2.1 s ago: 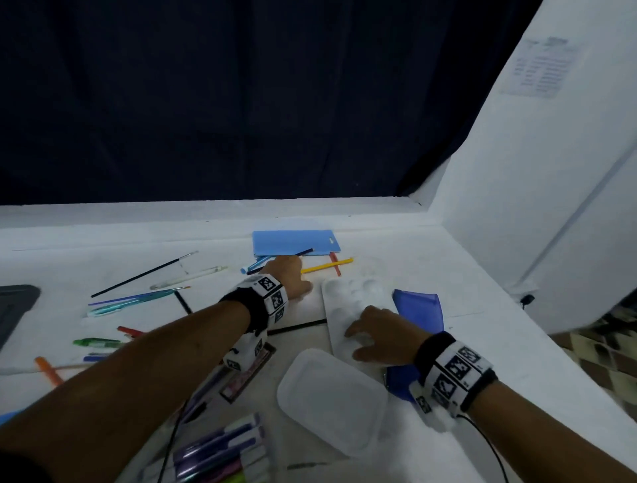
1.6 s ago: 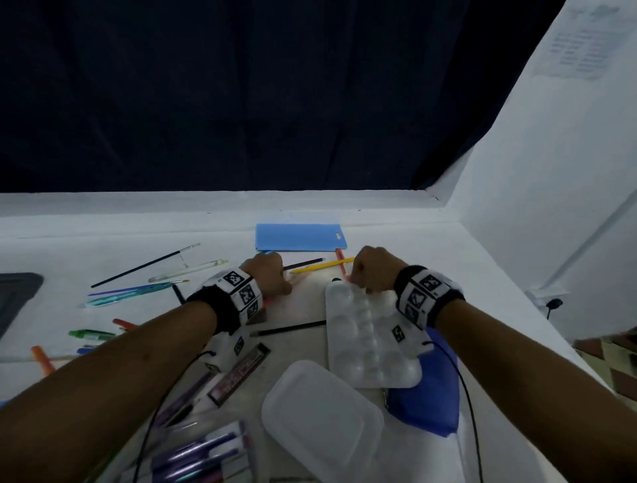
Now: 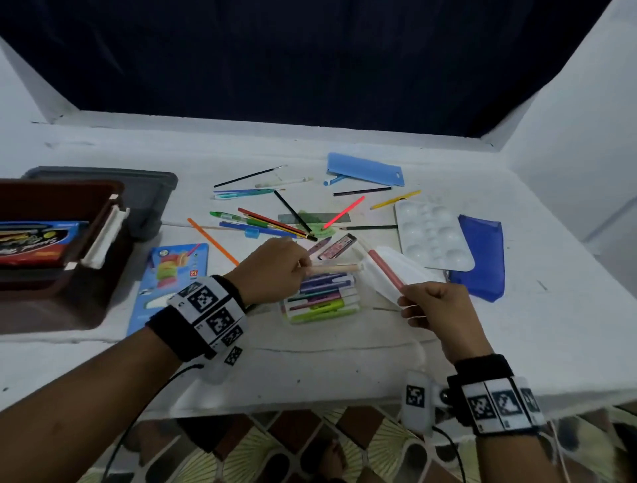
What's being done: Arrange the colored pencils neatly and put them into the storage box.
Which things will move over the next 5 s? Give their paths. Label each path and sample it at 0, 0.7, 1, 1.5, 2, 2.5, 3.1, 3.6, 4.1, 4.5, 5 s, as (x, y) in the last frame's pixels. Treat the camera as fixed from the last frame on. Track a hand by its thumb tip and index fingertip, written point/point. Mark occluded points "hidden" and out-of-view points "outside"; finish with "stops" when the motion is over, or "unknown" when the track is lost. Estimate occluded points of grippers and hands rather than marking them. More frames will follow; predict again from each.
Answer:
peach marker: (331, 269) (336, 294) (321, 295) stops
coral red marker: (384, 268) (391, 289) (391, 289) (354, 280) (321, 300) stops
light blue marker: (334, 180) (334, 180) (334, 180) (334, 180) (334, 180) (334, 180) (334, 180) (334, 180) (334, 180) (339, 176) (319, 166)
light blue cardboard pencil pack: (365, 169) (365, 169) (365, 169) (365, 169) (365, 169) (365, 169) (365, 169) (365, 169) (357, 169) (358, 174) (381, 167)
left hand: (311, 265)/(307, 272) (314, 287)/(312, 284) (310, 284)/(310, 281) (296, 269)/(281, 263) (278, 274)/(272, 276) (279, 276)/(273, 276) (280, 269)/(269, 273) (296, 221)/(288, 228) (324, 179)/(322, 178) (334, 183)/(327, 178) (301, 174)/(298, 176)
right hand: (405, 289)/(400, 298) (414, 315)/(405, 320) (415, 315)/(406, 319) (391, 293)/(379, 288) (354, 289)/(349, 291) (355, 289)/(348, 295) (358, 281)/(358, 295) (373, 231)/(377, 239) (375, 177)/(373, 168) (383, 179)/(380, 173) (411, 171)/(406, 176)

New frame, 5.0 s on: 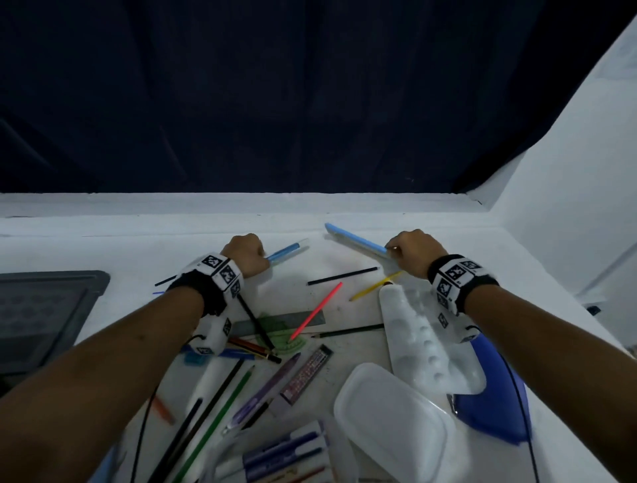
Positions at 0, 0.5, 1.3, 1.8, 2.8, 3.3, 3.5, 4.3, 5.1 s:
light blue marker: (285, 251) (175, 290) (154, 429) outside outside outside outside outside hidden
light blue cardboard pencil pack: (360, 240) (334, 265) stops
white plastic lid: (394, 422) (394, 422) (394, 422) (394, 422) (394, 422) (394, 422) (380, 413) (362, 383) (287, 446)
left hand: (263, 263)/(260, 265) (149, 306)/(150, 307) (113, 432)/(115, 422) outside/(239, 481) outside outside outside (227, 478)/(223, 452) (225, 476)/outside
right hand: (395, 251)/(389, 254) (257, 348)/(247, 336) (319, 379)/(298, 381) (366, 433)/(363, 432) outside outside (384, 457)/(382, 467) (392, 437)/(377, 453) outside

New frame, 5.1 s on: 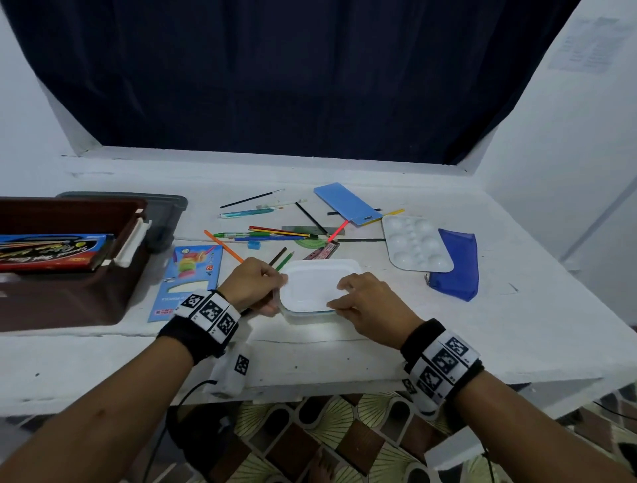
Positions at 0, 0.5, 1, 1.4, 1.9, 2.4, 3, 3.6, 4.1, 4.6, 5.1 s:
clear plastic marker container: (318, 301) (321, 301) (321, 322) (321, 328) (325, 333) (321, 331) (322, 336) (297, 313) (32, 214) outside outside
white plastic lid: (318, 285) (320, 289) (320, 313) (324, 318) (329, 327) (324, 321) (324, 325) (288, 299) outside outside outside
left hand: (286, 279)/(283, 288) (281, 284)/(279, 300) (276, 301)/(276, 318) (283, 316)/(274, 334) (286, 322)/(276, 344) (289, 287)/(279, 302) (292, 292)/(284, 301) (240, 284)/(242, 295) outside outside outside
right hand: (337, 306)/(326, 303) (357, 270)/(359, 273) (361, 300)/(368, 310) (361, 325)/(365, 349) (366, 326)/(372, 357) (354, 288)/(371, 305) (337, 300)/(344, 280) (294, 341)/(284, 290) (32, 239)/(26, 177) outside outside

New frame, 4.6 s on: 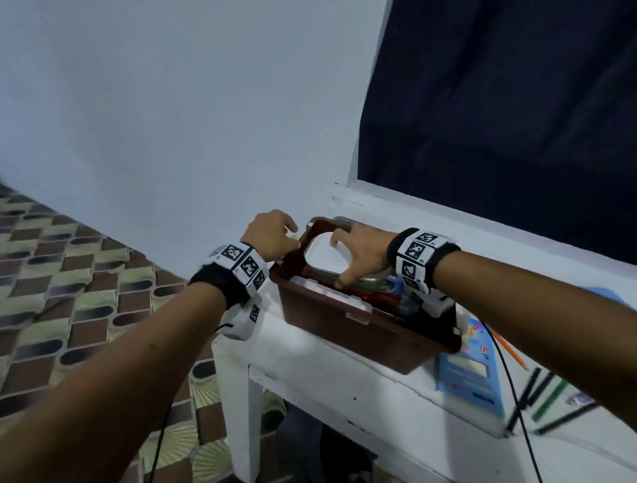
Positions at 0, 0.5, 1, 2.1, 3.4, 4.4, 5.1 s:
light blue cardboard pencil pack: (604, 297) (604, 297) (604, 297) (604, 297) (604, 297) outside outside
left hand: (301, 245)/(298, 235) (293, 245)/(284, 254) (295, 244)/(290, 253) (579, 332)/(577, 340) outside outside outside
right hand: (335, 287)/(336, 244) (335, 285)/(334, 256) (335, 279)/(335, 260) (611, 400)/(600, 385) outside outside outside

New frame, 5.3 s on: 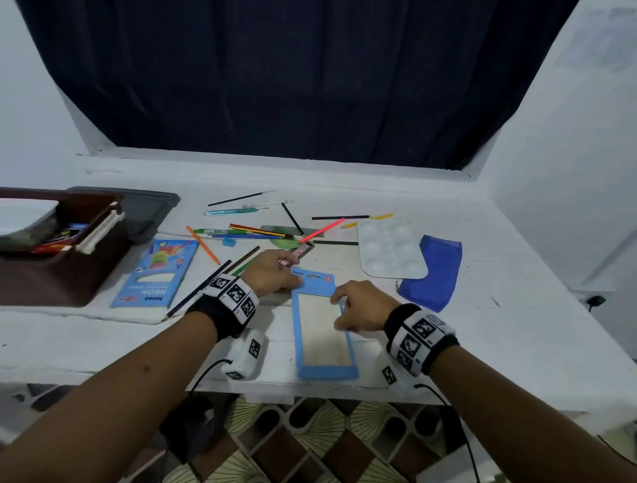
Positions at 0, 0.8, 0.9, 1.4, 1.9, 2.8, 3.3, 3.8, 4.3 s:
neon red pencil: (321, 231) (321, 231) (321, 231) (321, 231) (321, 231) (315, 236) (319, 240) (319, 221) (340, 242)
blue pencil: (246, 237) (246, 237) (246, 237) (246, 237) (246, 237) (259, 235) (261, 238) (262, 221) (279, 251)
left hand: (303, 283)/(298, 268) (283, 312)/(305, 309) (283, 313)/(303, 305) (291, 317)/(291, 289) (294, 316)/(291, 289) (237, 243)/(242, 241) (248, 236)/(253, 235) (245, 223)/(250, 223) (275, 245)/(279, 242)
right hand: (338, 324)/(334, 302) (353, 319)/(344, 301) (352, 319)/(344, 301) (340, 349)/(340, 301) (348, 378)/(339, 314) (304, 237)/(306, 239) (319, 236)/(310, 240) (312, 215)/(307, 217) (342, 213)/(339, 211)

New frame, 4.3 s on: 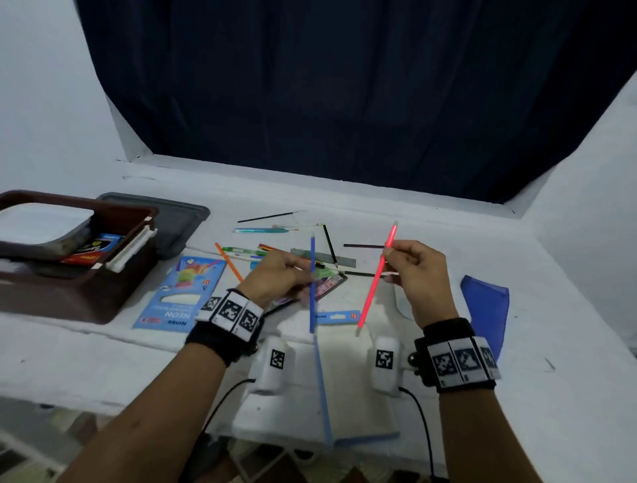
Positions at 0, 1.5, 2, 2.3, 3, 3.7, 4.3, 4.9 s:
neon red pencil: (377, 278) (369, 345) (338, 389) (336, 386) (342, 373) (322, 383) (319, 385) (332, 389)
blue pencil: (313, 284) (316, 386) (316, 388) (316, 386) (316, 382) (315, 383) stops
left hand: (310, 278)/(314, 276) (320, 352)/(309, 340) (305, 364)/(300, 361) (307, 361)/(302, 364) (306, 361)/(302, 363) (305, 361)/(301, 361) (303, 357)/(304, 364) (231, 304)/(233, 306)
right hand: (387, 252)/(383, 249) (378, 316)/(376, 321) (335, 365)/(340, 367) (330, 362)/(334, 365) (331, 350)/(335, 355) (323, 368)/(322, 354) (318, 364)/(321, 364) (275, 304)/(269, 310)

